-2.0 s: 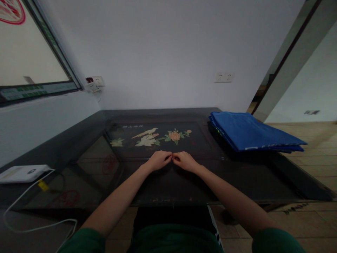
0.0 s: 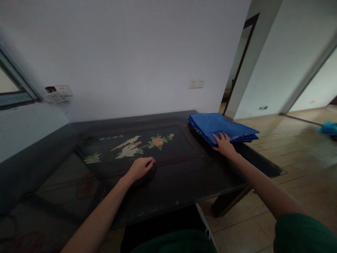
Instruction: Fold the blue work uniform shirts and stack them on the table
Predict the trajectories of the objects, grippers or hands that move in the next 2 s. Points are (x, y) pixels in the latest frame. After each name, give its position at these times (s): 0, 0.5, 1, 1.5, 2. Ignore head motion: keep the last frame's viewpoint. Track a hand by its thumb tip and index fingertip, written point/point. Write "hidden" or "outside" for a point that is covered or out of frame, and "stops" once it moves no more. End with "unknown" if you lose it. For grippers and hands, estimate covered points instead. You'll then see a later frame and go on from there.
light blue work shirt: (220, 126) (218, 125) (210, 121) (185, 130) (171, 154)
dark blue shirt with reflective stripes: hidden hidden hidden (208, 145) (207, 175)
left hand: (153, 162)/(154, 165) (153, 162)/(155, 165) (155, 163)/(157, 167) (152, 158)/(154, 160) (153, 156)/(155, 148)
right hand: (213, 146)/(213, 134) (218, 137)/(211, 133) (203, 130)/(198, 128) (175, 146)/(172, 145) (158, 185)/(152, 177)

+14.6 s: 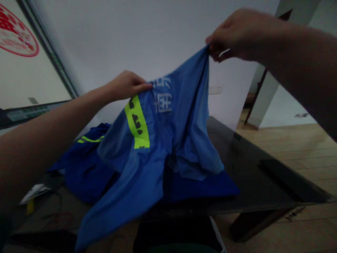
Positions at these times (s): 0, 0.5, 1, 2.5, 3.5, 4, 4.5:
light blue shirt with reflective stripe: (161, 141) (169, 116) (166, 165) (164, 138) (98, 144) stops
dark blue shirt with reflective stripes: (203, 186) (203, 186) (203, 186) (203, 186) (203, 186) (203, 186) (188, 167)
left hand: (153, 82)/(144, 89) (153, 86)/(146, 94) (159, 114)/(150, 118) unknown
right hand: (205, 44)/(207, 51) (203, 52)/(204, 65) (198, 113)/(206, 112) (178, 63)/(176, 63) (191, 158)/(190, 160) (193, 165)/(196, 167) (185, 165)/(190, 166)

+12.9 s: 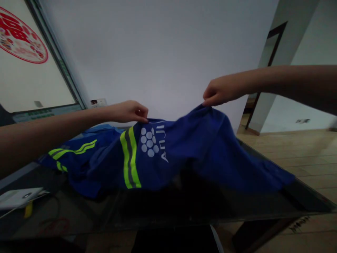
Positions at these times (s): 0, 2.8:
right hand: (208, 92)/(213, 90) (192, 170)/(190, 170)

